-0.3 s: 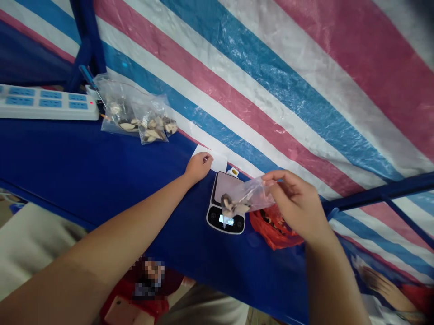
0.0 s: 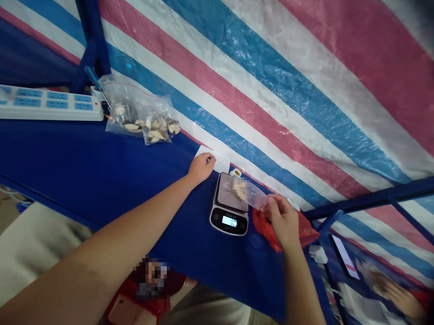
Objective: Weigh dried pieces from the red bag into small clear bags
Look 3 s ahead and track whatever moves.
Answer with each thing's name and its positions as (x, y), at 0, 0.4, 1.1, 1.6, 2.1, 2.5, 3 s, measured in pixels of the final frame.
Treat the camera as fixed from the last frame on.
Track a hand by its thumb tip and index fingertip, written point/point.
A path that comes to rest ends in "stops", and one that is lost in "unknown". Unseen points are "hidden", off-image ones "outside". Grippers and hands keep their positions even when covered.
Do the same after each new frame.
small clear bag of dried pieces: (245, 191) (244, 193) (244, 193) (244, 193) (244, 192) (248, 178) (159, 122)
left hand: (214, 158)/(215, 162) (215, 157)/(216, 159) (214, 156)/(201, 163) (208, 154)/(211, 169) stops
right hand: (272, 196)/(269, 197) (286, 189)/(288, 201) (273, 193)/(279, 208) (276, 199)/(278, 210) (267, 191)/(268, 196) (262, 166)/(264, 150) (195, 113)/(190, 104)

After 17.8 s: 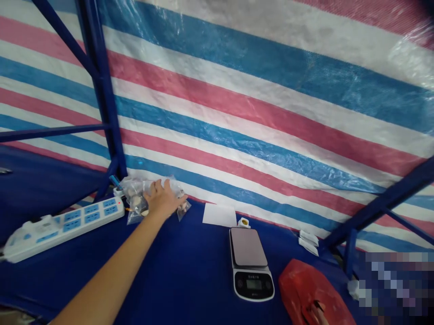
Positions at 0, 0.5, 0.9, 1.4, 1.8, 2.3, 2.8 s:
small clear bag of dried pieces: (178, 204) (175, 207) (198, 197) outside outside outside outside
red plastic bag: (312, 296) (312, 296) (312, 296) outside (336, 302) stops
left hand: (185, 195)/(170, 184) (179, 187)/(173, 188) (196, 181)/(190, 183) (280, 275)/(268, 274) outside outside outside/(352, 324)

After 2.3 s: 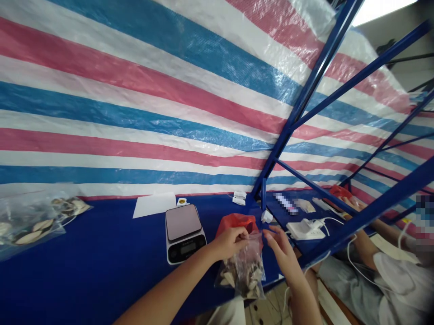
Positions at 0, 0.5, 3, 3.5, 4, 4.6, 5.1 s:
small clear bag of dried pieces: (247, 268) (250, 262) hidden hidden hidden (237, 244) (231, 236)
red plastic bag: (237, 231) (237, 231) (241, 244) (229, 253) (216, 250) (219, 255) (222, 256)
left hand: (252, 244)/(248, 244) (251, 238)/(248, 240) (244, 241)/(247, 237) (237, 220)/(239, 214) (228, 225)/(233, 218) (224, 230)/(222, 231) (228, 245)/(227, 230)
right hand: (266, 235)/(266, 228) (258, 266)/(257, 253) unknown

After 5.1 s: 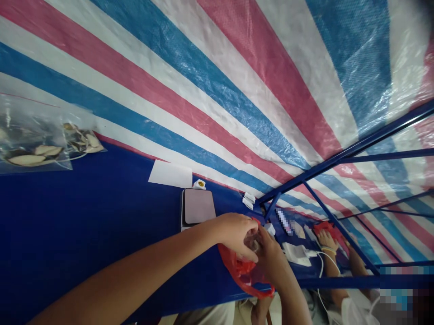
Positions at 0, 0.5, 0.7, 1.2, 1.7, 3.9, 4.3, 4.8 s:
small clear bag of dried pieces: (252, 244) (249, 249) (249, 251) (254, 254) (249, 253) (100, 234) (102, 247) (95, 249)
left hand: (254, 256)/(253, 238) (248, 237)/(249, 238) (248, 236)/(248, 238) (254, 240)/(256, 240) (254, 236)/(258, 235) (81, 218)/(74, 203) (89, 233)/(96, 211) (86, 224)/(91, 215)
right hand: (252, 247)/(251, 228) (267, 240)/(260, 235) (259, 247)/(257, 240) (265, 234)/(264, 237) (258, 238)/(256, 243) (162, 190)/(167, 187) (69, 251)/(92, 216) (138, 226)/(137, 209)

